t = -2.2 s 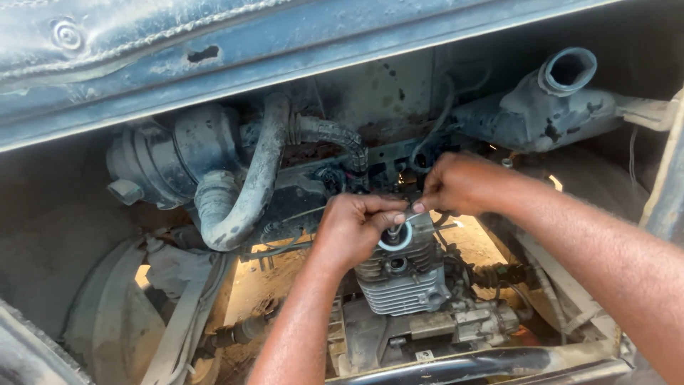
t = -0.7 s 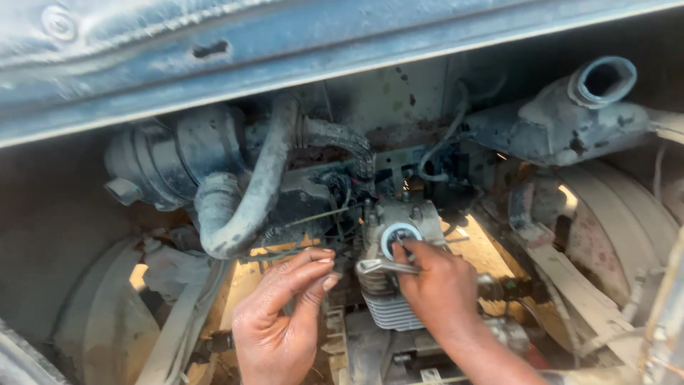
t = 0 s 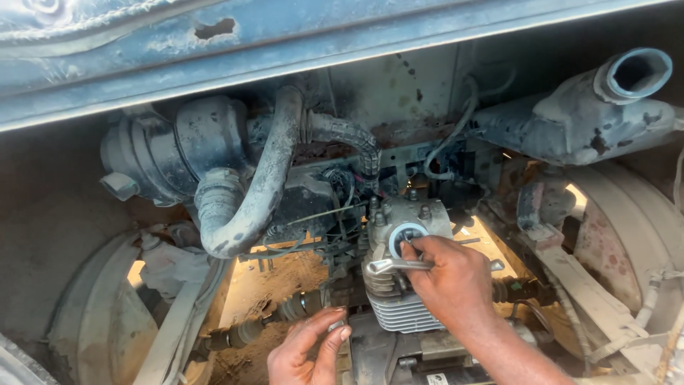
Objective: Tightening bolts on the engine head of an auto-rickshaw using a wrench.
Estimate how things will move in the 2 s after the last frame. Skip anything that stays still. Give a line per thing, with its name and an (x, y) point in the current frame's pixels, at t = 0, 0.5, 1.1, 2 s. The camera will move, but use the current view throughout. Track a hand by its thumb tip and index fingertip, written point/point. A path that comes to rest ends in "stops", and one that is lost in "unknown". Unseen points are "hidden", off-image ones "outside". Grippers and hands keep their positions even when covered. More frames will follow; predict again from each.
left hand: (343, 329)/(338, 314) (338, 328)/(333, 312) (344, 329)/(337, 311) (333, 323)/(327, 305)

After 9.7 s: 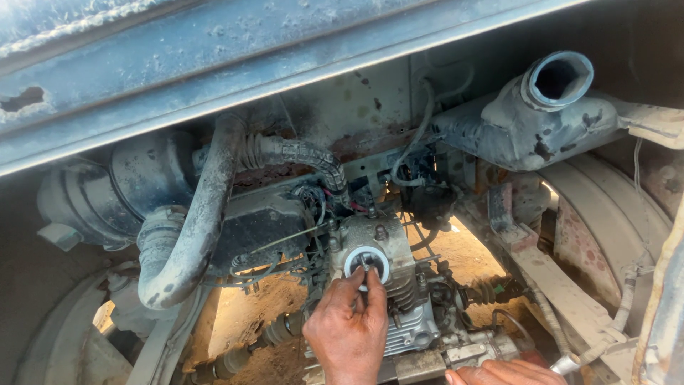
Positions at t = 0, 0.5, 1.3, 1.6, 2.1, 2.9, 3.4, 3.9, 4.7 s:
silver ring wrench: (563, 366) (565, 364) (564, 367) (563, 367) (561, 363) (566, 368) (434, 340) (392, 273) (473, 210)
left hand: (368, 274)/(360, 272) (367, 273)/(359, 271) (369, 273)/(360, 270) (369, 274)/(358, 271) (367, 274)/(357, 271) (366, 278)/(358, 274) (306, 359)/(306, 340) (309, 308)/(305, 266) (354, 280)/(366, 255)
right hand: (458, 382)/(459, 367) (454, 372)/(461, 364) (454, 372)/(459, 364) (456, 376)/(458, 364) (455, 373)/(459, 364) (453, 372)/(463, 370) (459, 380)/(447, 356) (406, 275)/(374, 258) (430, 261)/(383, 261)

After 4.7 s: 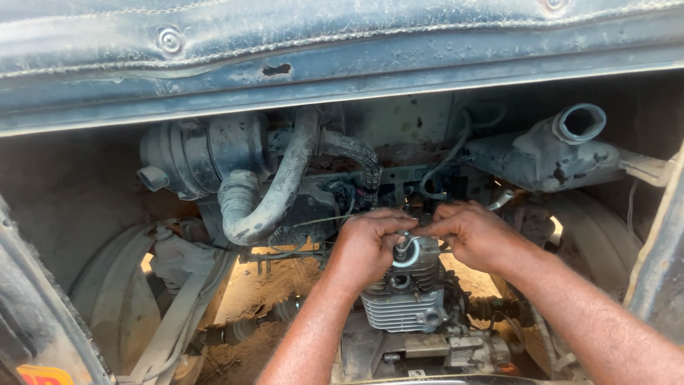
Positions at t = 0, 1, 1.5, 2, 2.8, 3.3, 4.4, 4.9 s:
silver ring wrench: (494, 204) (496, 203) (490, 203) (513, 238) (436, 245) (405, 257) (399, 262) (399, 265)
small metal tappet adjusting key: (402, 237) (405, 243) (400, 224) (401, 224) (402, 215) hidden hidden hidden
left hand: (400, 237)/(413, 221) (415, 239)/(418, 224) (409, 230)/(411, 207) (409, 230)/(411, 206) (405, 220)/(409, 194) (353, 259)/(350, 240) (345, 310)/(343, 299) (345, 306)/(343, 296)
right hand: (454, 239)/(417, 234) (439, 235)/(423, 231) (420, 234)/(429, 219) (419, 244)/(437, 229) (416, 238)/(436, 230) (401, 259)/(406, 244) (393, 250)/(401, 248) (395, 245)/(403, 250)

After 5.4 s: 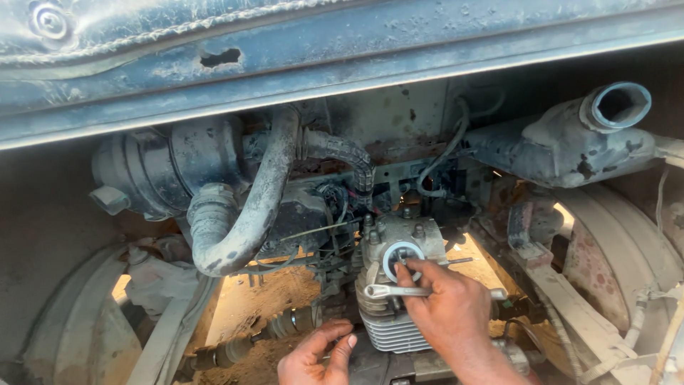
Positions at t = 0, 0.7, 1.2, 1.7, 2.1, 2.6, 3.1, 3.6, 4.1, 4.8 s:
silver ring wrench: (410, 292) (411, 288) (411, 286) (406, 287) (408, 291) (486, 282) (496, 232) (457, 206) (402, 211) (400, 214)
left hand: (347, 339)/(344, 326) (354, 340)/(351, 328) (354, 341)/(352, 327) (356, 340)/(353, 326) (320, 297)/(317, 286) (375, 229)/(386, 215) (382, 234)/(394, 222) (387, 228)/(394, 218) (379, 233)/(395, 208) (384, 222)/(389, 217)
right hand: (399, 270)/(408, 266) (400, 269)/(409, 268) (399, 269)/(409, 269) (401, 273)/(409, 269) (404, 271)/(414, 268) (461, 260)/(467, 255) (480, 231)/(478, 217) (456, 209)/(462, 208) (401, 199)/(412, 209) (400, 207)/(407, 214)

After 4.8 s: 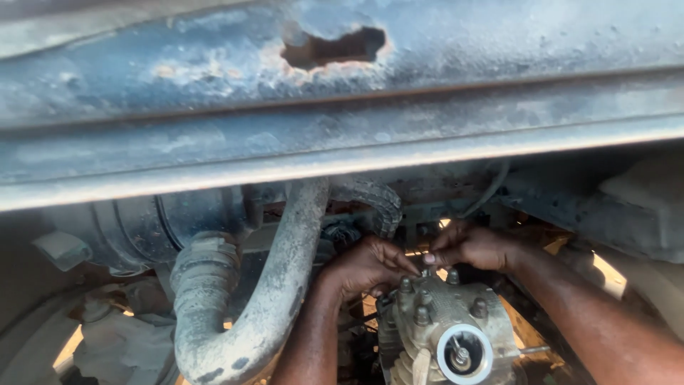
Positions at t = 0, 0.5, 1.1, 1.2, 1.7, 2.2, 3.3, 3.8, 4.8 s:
silver ring wrench: (426, 267) (441, 220) (437, 221) (439, 232) (425, 256) (423, 260) (434, 246) stops
small metal tappet adjusting key: hidden (398, 255) (419, 253) (428, 264) hidden hidden hidden hidden hidden
left hand: (410, 279)/(416, 273) (398, 207)/(417, 232) (402, 214)/(423, 229) (412, 241)/(425, 250) (414, 279)/(423, 261) (412, 283)/(426, 257) (411, 286)/(437, 257) (412, 283)/(424, 267) (415, 284)/(430, 262)
right hand: (429, 259)/(435, 268) (417, 243)/(422, 243) (418, 243)/(425, 233) (420, 250)/(422, 234) (419, 276)/(418, 257) (422, 273)/(428, 258) (414, 258)/(419, 258) (407, 261)/(411, 259) (409, 262)/(413, 258)

